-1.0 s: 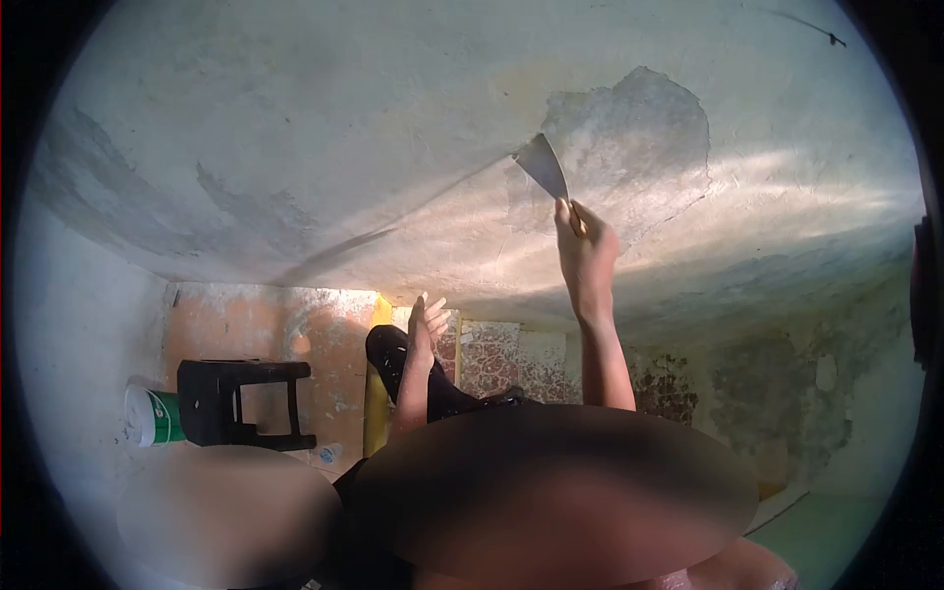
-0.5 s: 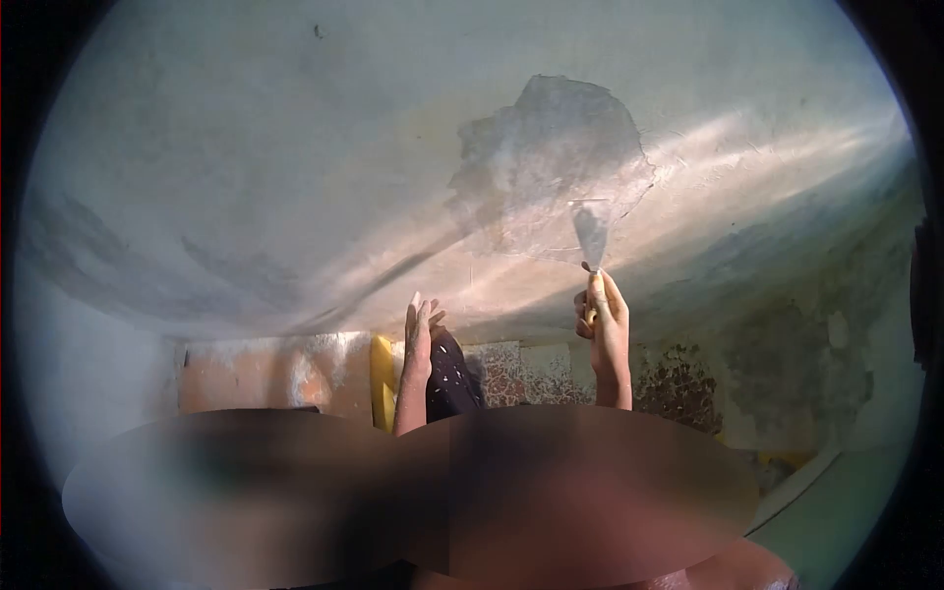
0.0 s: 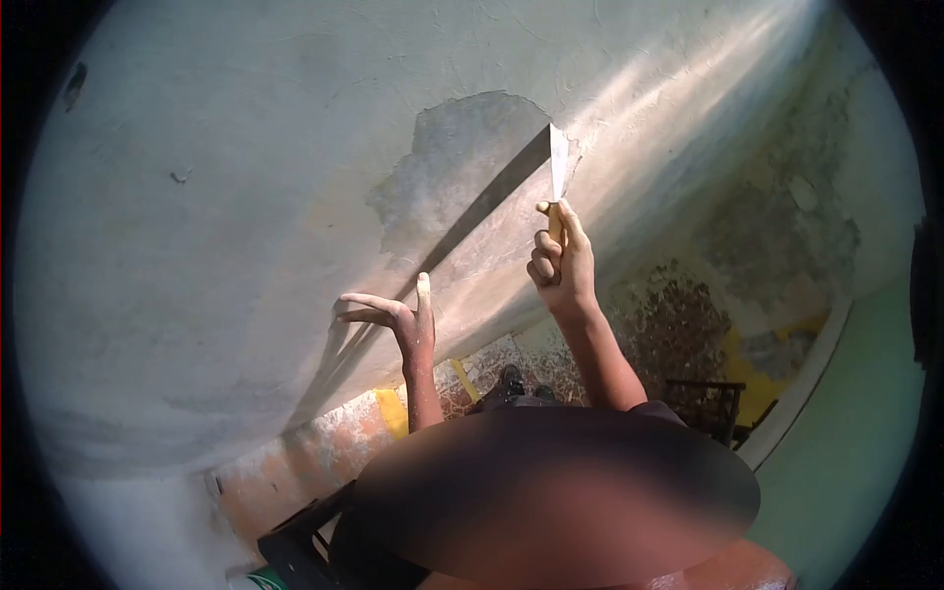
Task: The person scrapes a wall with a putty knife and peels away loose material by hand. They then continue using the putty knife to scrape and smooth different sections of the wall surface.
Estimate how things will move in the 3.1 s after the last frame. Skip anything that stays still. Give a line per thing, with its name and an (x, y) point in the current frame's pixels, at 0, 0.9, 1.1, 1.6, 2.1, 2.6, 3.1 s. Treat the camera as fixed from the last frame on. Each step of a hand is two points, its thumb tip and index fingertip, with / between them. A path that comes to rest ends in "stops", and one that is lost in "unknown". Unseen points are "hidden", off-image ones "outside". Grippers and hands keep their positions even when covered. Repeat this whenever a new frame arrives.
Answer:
metal putty knife with yellowish handle: (559, 183) (569, 173) (586, 153) (622, 138) (620, 131) (573, 151) (529, 185)
left hand: (424, 275)/(346, 296) (441, 292)/(373, 299) (445, 289)/(385, 292) (446, 280)/(390, 289) (442, 268)/(423, 271) (442, 271)/(413, 278) (441, 294)/(404, 291)
right hand: (564, 205)/(541, 208) (583, 193)/(557, 193) (591, 177)/(574, 174) (626, 155)/(606, 150) (621, 149)/(603, 146) (584, 171)/(562, 177) (536, 207)/(518, 222)

